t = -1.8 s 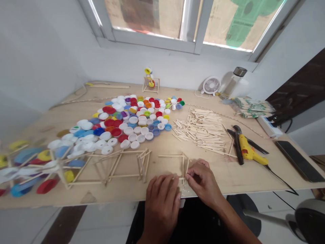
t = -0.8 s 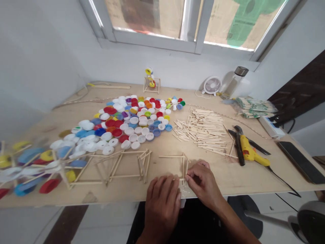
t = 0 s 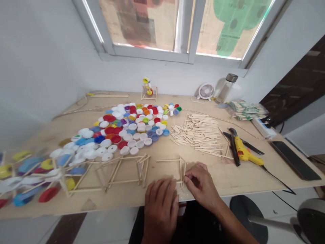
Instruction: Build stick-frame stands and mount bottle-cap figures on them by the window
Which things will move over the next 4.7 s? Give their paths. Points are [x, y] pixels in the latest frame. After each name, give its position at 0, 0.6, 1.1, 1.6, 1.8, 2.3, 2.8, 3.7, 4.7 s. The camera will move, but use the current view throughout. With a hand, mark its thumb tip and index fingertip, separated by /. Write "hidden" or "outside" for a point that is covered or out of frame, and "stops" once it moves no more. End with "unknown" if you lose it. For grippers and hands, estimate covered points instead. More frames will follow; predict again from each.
yellow hot glue gun: [243, 150] [243, 150] [243, 150] [241, 149] [242, 149] [246, 150] [240, 171] [200, 204] [163, 206]
triangular stick frame: [144, 169] [144, 169] [144, 169] [144, 169] [144, 169] [144, 168] [144, 167] [148, 169] [143, 177]
left hand: [172, 198]/[176, 183] [148, 201]/[150, 193] [144, 198]/[145, 193] [140, 193]/[138, 189] [140, 192]/[138, 187] [144, 186]/[141, 184] [145, 182]/[142, 183] [144, 181]/[142, 181] [140, 188]/[140, 192]
right hand: [186, 178]/[186, 183] [186, 178]/[187, 184] [193, 174]/[190, 177] [251, 162]/[248, 152] [248, 160]/[247, 150] [245, 156]/[248, 152] [228, 179]/[227, 170] [200, 218]/[191, 202] [166, 217]/[169, 216]

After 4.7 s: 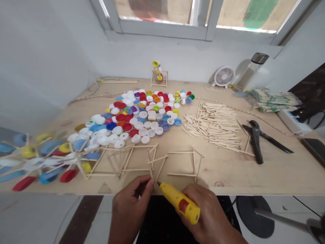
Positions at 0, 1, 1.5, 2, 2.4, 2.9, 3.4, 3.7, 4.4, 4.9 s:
yellow hot glue gun: [178, 200] [174, 197] [174, 199] [174, 199] [174, 197] [174, 199] [174, 199] [181, 194] [178, 189] [177, 189]
triangular stick frame: [157, 167] [157, 166] [157, 167] [157, 167] [157, 167] [157, 168] [158, 168] [157, 168] [155, 179] [155, 179]
left hand: [154, 179]/[154, 182] [154, 180]/[154, 183] [155, 180]/[154, 183] [154, 181]/[153, 184] [155, 180]/[153, 183] [155, 181]/[153, 183] [154, 181]/[154, 183] [154, 182]/[153, 184] [151, 195]/[152, 198] [152, 195]/[152, 199]
right hand: [181, 212]/[184, 210] [179, 207]/[180, 207] [180, 209]/[181, 207] [180, 209]/[181, 207] [182, 210]/[181, 207] [180, 209]/[181, 208] [180, 208]/[182, 207] [185, 204]/[188, 205] [185, 196]/[188, 201] [185, 194]/[186, 200]

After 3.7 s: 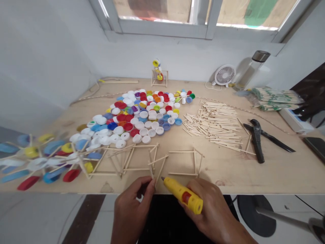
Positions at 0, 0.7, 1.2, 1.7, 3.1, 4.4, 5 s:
triangular stick frame: [157, 167] [156, 178] stops
left hand: [154, 181]/[154, 183] [151, 194]/[152, 197] stops
right hand: [186, 202]/[188, 204] [185, 195]/[188, 200] [185, 192]/[187, 199] [185, 192]/[186, 200] [184, 193]/[187, 199] [185, 195]/[189, 202] [185, 203]/[186, 207]

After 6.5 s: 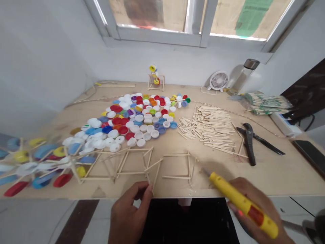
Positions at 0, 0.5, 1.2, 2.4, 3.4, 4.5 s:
yellow hot glue gun: [239, 201] [170, 192] [169, 186] [169, 195] [265, 146] [263, 150]
triangular stick frame: [154, 174] [151, 175] [151, 174] [152, 174] [154, 171] [155, 165]
left hand: [151, 186]/[151, 190] [148, 190]/[149, 195] [148, 192]/[149, 195] [148, 193]/[149, 195] [153, 186]/[150, 186] [153, 181]/[153, 182]
right hand: [231, 205]/[232, 196] [178, 196]/[177, 200] [175, 194]/[174, 194] [175, 200]/[177, 204] [267, 152]/[267, 148] [193, 174]/[197, 182]

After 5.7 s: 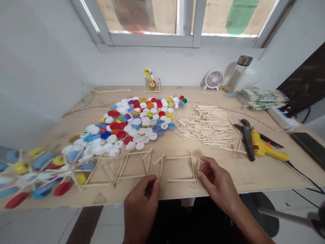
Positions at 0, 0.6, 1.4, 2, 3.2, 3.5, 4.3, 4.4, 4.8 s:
right hand: [198, 173]/[198, 164] [194, 171]/[191, 156] [193, 173]/[189, 158] [194, 176]/[191, 158] [196, 182]/[191, 161] [195, 179]/[190, 160] [200, 179]/[196, 159] [200, 179]/[196, 159] [197, 181]/[193, 161]

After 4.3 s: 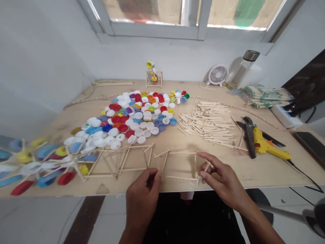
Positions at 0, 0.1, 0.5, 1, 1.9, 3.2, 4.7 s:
stick triangle with two rails: [192, 166] [194, 166] [190, 166] [194, 167] [188, 165] [185, 165] [185, 164]
right hand: [201, 174]/[198, 154] [202, 174]/[198, 154] [199, 176]/[195, 156] [203, 179]/[198, 157] [196, 171]/[192, 154] [191, 171]/[188, 155] [191, 171]/[191, 152]

